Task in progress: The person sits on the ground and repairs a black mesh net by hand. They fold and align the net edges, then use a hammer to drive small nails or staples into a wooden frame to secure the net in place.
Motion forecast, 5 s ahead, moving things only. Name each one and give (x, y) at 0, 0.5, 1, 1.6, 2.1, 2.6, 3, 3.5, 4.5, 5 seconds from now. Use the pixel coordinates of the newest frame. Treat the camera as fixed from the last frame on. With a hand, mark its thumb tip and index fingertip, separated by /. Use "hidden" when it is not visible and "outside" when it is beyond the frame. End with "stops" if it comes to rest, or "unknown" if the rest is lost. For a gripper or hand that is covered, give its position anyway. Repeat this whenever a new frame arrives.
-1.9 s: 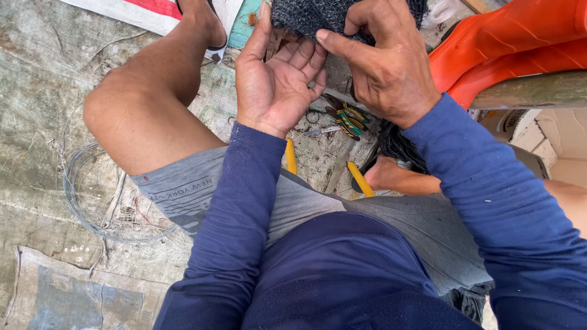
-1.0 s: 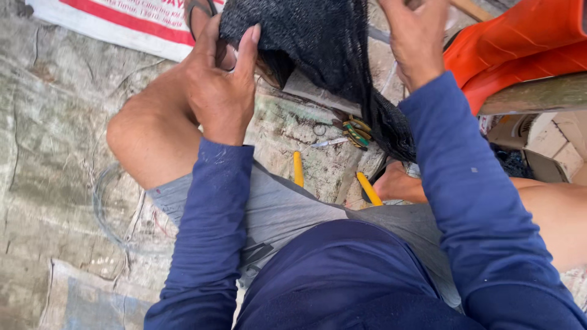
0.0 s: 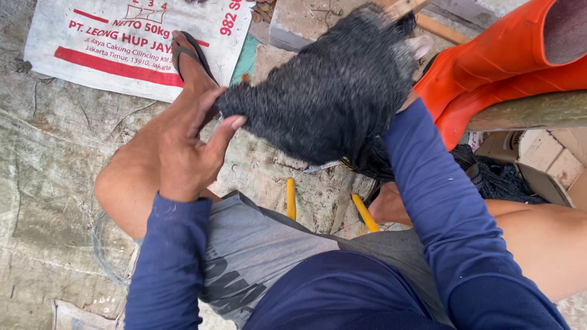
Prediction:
black mesh net: (326, 96) (319, 64) (323, 45) (302, 61) (292, 62) (309, 63) (311, 61) (347, 70) (355, 78) (336, 68)
wooden slatted frame: (335, 82) (316, 65) (280, 74) (262, 82) (253, 88) (270, 86) (280, 84) (321, 78) (361, 76) (354, 53)
left hand: (242, 119)/(223, 90) (231, 67)/(226, 43) (210, 39)/(204, 7) (222, 56)/(211, 50) (210, 57)/(206, 42) unknown
right hand: (375, 63)/(356, 58) (365, 89)/(351, 60) (415, 11)/outside (255, 91)/(268, 76) (270, 75)/(266, 63) (271, 88)/(266, 76) (269, 106)/(264, 80) (265, 107)/(253, 61) (288, 93)/(276, 37) (437, 49)/(437, 49)

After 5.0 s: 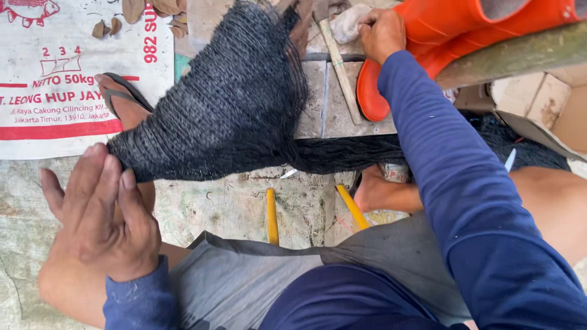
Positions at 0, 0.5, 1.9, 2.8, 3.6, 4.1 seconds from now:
black mesh net: (229, 115) (229, 91) (202, 108) (174, 179) (179, 180) (215, 136)
wooden slatted frame: (243, 92) (248, 61) (209, 84) (177, 156) (184, 154) (211, 128)
small silver nail: hidden hidden hidden (111, 175) (127, 186) (127, 162)
left hand: (124, 178)/(116, 164) (127, 160)/(119, 149) (145, 171)/(73, 165) (163, 187)/(110, 179) (151, 183)/(129, 183) (140, 166)/(130, 170)
right hand: (360, 24)/(361, 23) (352, 26)/(354, 23) outside (131, 180)/(120, 175) (136, 195)/(110, 201) (332, 8)/(326, 26)

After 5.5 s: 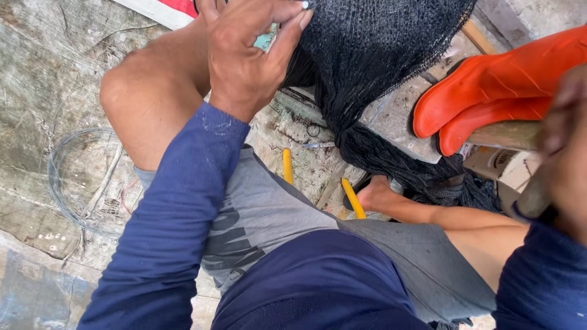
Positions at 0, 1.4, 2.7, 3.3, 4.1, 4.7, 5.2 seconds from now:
black mesh net: (371, 50) (360, 65) (360, 72) (354, 74) (366, 72) (350, 74) (370, 75)
wooden slatted frame: (367, 37) (364, 51) (386, 45) (377, 50) (378, 48) (378, 51) (382, 57)
claw hammer with wooden handle: (539, 188) (432, 82) (422, 95) (387, 96) (366, 94) (415, 106) (360, 112)
small silver nail: (305, 6) (311, 31) (304, 47) stops
left hand: (303, 20)/(297, 16) (306, 46)/(302, 40) (318, 66)/(286, 1) (303, 62)/(287, 14) (300, 64)/(285, 16) (301, 69)/(292, 26) (305, 80)/(294, 36)
right hand: (578, 91)/(579, 75) (423, 164)/(447, 109) (426, 181)/(449, 127) (408, 181)/(425, 134) (394, 175)/(394, 125) (415, 179)/(439, 132) (390, 187)/(388, 140)

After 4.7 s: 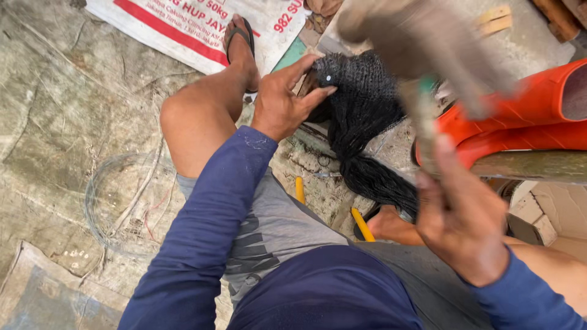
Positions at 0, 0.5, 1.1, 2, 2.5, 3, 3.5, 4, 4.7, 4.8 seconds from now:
black mesh net: (367, 96) (383, 98) (382, 93) (386, 99) (383, 95) (390, 80) (380, 75) (395, 68) (420, 58) (411, 48)
wooden slatted frame: (390, 78) (393, 83) (392, 83) (392, 84) (388, 81) (405, 66) (393, 62) (408, 59) (409, 56) (405, 41)
claw hammer with wooden handle: (422, 110) (378, 123) (376, 108) (386, 123) (531, 112) (462, 104) (464, 88) (555, 144) stops
left hand: (327, 92)/(321, 60) (329, 101)/(322, 67) (331, 102)/(321, 68) (326, 102)/(315, 66) (327, 94)/(319, 64) (333, 79)/(326, 47) (332, 79)/(331, 57) outside outside outside
right hand: (426, 172)/(442, 128) (404, 185)/(402, 142) (397, 167)/(395, 125) (397, 180)/(398, 137) (482, 156)/(488, 134) (426, 136)/(436, 122) (433, 92)/(429, 91) (413, 143)/(395, 118) (414, 150)/(434, 112) (369, 164)/(402, 124)

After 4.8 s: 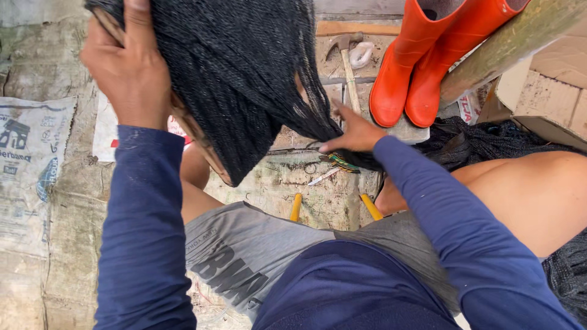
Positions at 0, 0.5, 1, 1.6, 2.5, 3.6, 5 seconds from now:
black mesh net: (234, 73) (214, 92) (260, 144) (273, 139) (271, 141) (280, 142) (264, 146)
wooden slatted frame: (225, 73) (218, 101) (268, 153) (272, 147) (271, 149) (288, 150) (267, 146)
left hand: outside/(140, 32) (42, 26)/(96, 23) (166, 93)/(193, 108) (165, 96)/(199, 97) (176, 96)/(206, 95) (183, 87)/(216, 88) (206, 173)/(208, 168)
right hand: (324, 149)/(334, 97) (433, 44)/(429, 29) (378, 91)/(385, 70) (332, 119)/(348, 115) (309, 137)/(305, 130) (358, 86)/(363, 80) (350, 86)/(353, 78)

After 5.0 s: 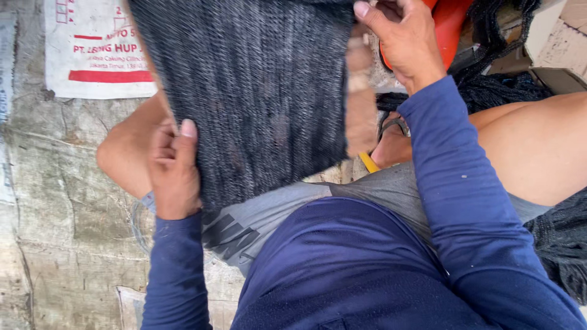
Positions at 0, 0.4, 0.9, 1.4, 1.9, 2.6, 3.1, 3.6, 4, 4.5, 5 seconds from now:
black mesh net: (257, 92) (151, 66) (230, 52) (231, 41) (244, 30) (253, 41) (267, 86) (273, 88) (274, 92) (270, 97) (238, 65)
wooden slatted frame: (261, 92) (136, 66) (237, 55) (237, 45) (246, 35) (263, 42) (255, 86) (260, 93) (260, 94) (260, 98) (224, 68)
left hand: (187, 126)/(190, 119) (69, 84)/(42, 67) outside/(120, 10) outside/(105, 5) outside/(105, 52) (275, 121)/(241, 70) (292, 142)/(289, 109) (296, 144)/(293, 113) (296, 146)/(297, 113) (298, 146)/(296, 114) (282, 104)/(287, 62)
right hand: (365, 11)/(370, 1) (317, 48)/(319, 42) (352, 31)/(325, 31) (356, 22)/(333, 23) (347, 28)/(318, 28) (325, 78)/(314, 82) (306, 93)/(310, 104) (316, 106)/(321, 108) (316, 111)/(316, 109) (317, 115)/(311, 109) (303, 66)/(297, 62)

